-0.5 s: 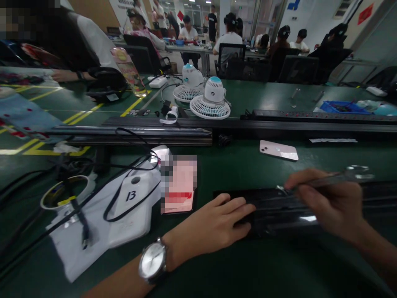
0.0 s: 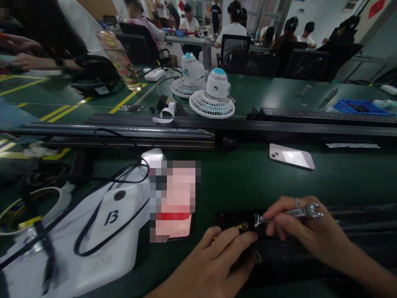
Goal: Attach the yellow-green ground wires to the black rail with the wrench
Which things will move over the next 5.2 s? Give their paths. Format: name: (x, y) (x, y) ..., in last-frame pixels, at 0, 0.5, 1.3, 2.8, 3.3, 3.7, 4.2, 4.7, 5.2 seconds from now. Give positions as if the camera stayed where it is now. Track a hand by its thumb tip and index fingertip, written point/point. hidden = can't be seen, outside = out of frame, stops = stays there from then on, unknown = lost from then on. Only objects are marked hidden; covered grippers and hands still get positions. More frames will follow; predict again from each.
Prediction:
silver open-end wrench: (288, 215) (269, 221) (269, 214) (269, 209) (271, 212) (269, 212) (265, 211) (259, 218) (263, 218)
left hand: (249, 272)/(259, 259) (245, 271)/(255, 260) (241, 265)/(251, 262) (257, 265)/(263, 261) (251, 283)/(266, 268) unknown
right hand: (271, 217)/(264, 224) (253, 231)/(254, 236) (260, 219)/(256, 224) (262, 209)/(262, 216) (258, 215)/(261, 222) (258, 216)/(259, 223) (258, 211)/(253, 222) (252, 220)/(249, 233) (250, 220)/(257, 240)

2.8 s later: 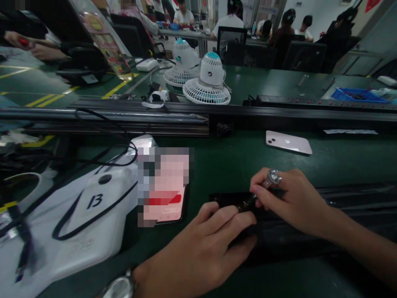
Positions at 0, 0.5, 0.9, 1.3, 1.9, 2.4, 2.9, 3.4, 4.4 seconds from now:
silver open-end wrench: (262, 189) (263, 191) (261, 191) (256, 190) (250, 198) (254, 197) (258, 204) (252, 212) (256, 204)
left hand: (248, 245)/(255, 242) (240, 263)/(258, 249) unknown
right hand: (253, 189)/(253, 196) (250, 195)/(253, 202) (250, 196)/(250, 203) (249, 191)/(244, 202) (243, 200)/(240, 213) (240, 199)/(247, 219) (247, 204)/(254, 227) (242, 213)/(241, 230) (253, 209)/(242, 213)

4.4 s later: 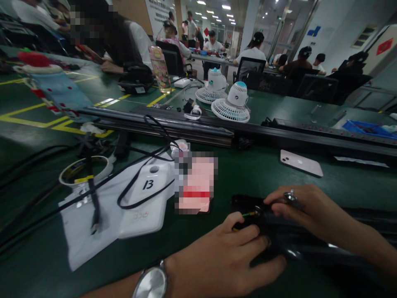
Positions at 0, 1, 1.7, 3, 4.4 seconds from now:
silver open-end wrench: (277, 202) (283, 201) (277, 194) stops
right hand: (275, 205)/(265, 208) (277, 206)/(267, 208) (274, 193)/(270, 202) (275, 194)/(267, 199) (272, 196)/(270, 203)

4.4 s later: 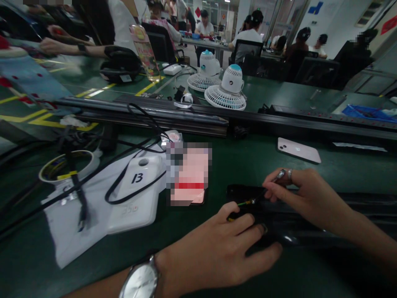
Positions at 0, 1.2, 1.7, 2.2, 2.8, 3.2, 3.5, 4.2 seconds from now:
silver open-end wrench: (273, 184) (275, 183) (271, 187) (270, 185) (267, 185) (265, 189) (263, 188) (264, 180)
right hand: (266, 185)/(264, 193) (272, 184)/(267, 190) (270, 186)/(264, 195) (270, 185)/(261, 192) (266, 189)/(259, 196) (267, 196)/(256, 201) (264, 196)/(256, 201) (261, 180)/(255, 187)

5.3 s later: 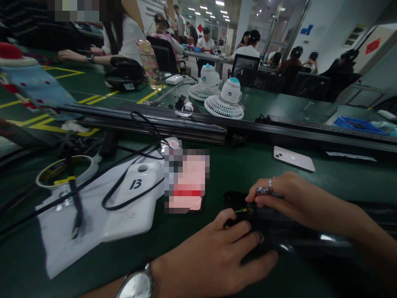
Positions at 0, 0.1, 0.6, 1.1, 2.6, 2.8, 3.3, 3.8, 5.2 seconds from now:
silver open-end wrench: (257, 197) (257, 198) (257, 194) (257, 193) (255, 196) (252, 198) (259, 211) (276, 199) (262, 204)
right hand: (256, 200)/(248, 206) (256, 201)/(248, 208) (256, 194)/(250, 201) (255, 193)/(251, 201) (252, 199)/(250, 209) (249, 199)/(248, 210) (268, 220)/(254, 227) (278, 203)/(266, 208) (263, 207)/(250, 209)

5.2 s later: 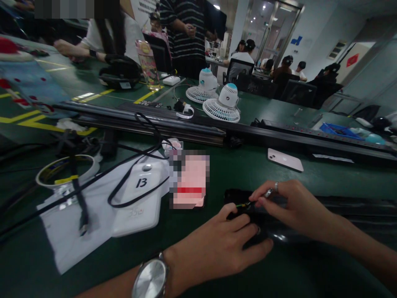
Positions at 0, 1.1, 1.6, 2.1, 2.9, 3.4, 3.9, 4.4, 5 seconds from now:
silver open-end wrench: (260, 198) (264, 200) (263, 202) (265, 198) (267, 194) (267, 200) (267, 189) (269, 194) (267, 198)
left hand: (253, 247)/(271, 243) (253, 246)/(271, 243) (253, 245)/(271, 244) (253, 246)/(270, 244) (252, 250)/(260, 245) unknown
right hand: (261, 200)/(250, 203) (267, 204)/(255, 207) (270, 207)/(253, 210) (268, 202)/(270, 218) (263, 195)/(255, 192) (256, 198)/(258, 209) (266, 182)/(258, 190) (266, 197)/(260, 200) (264, 199)/(255, 202)

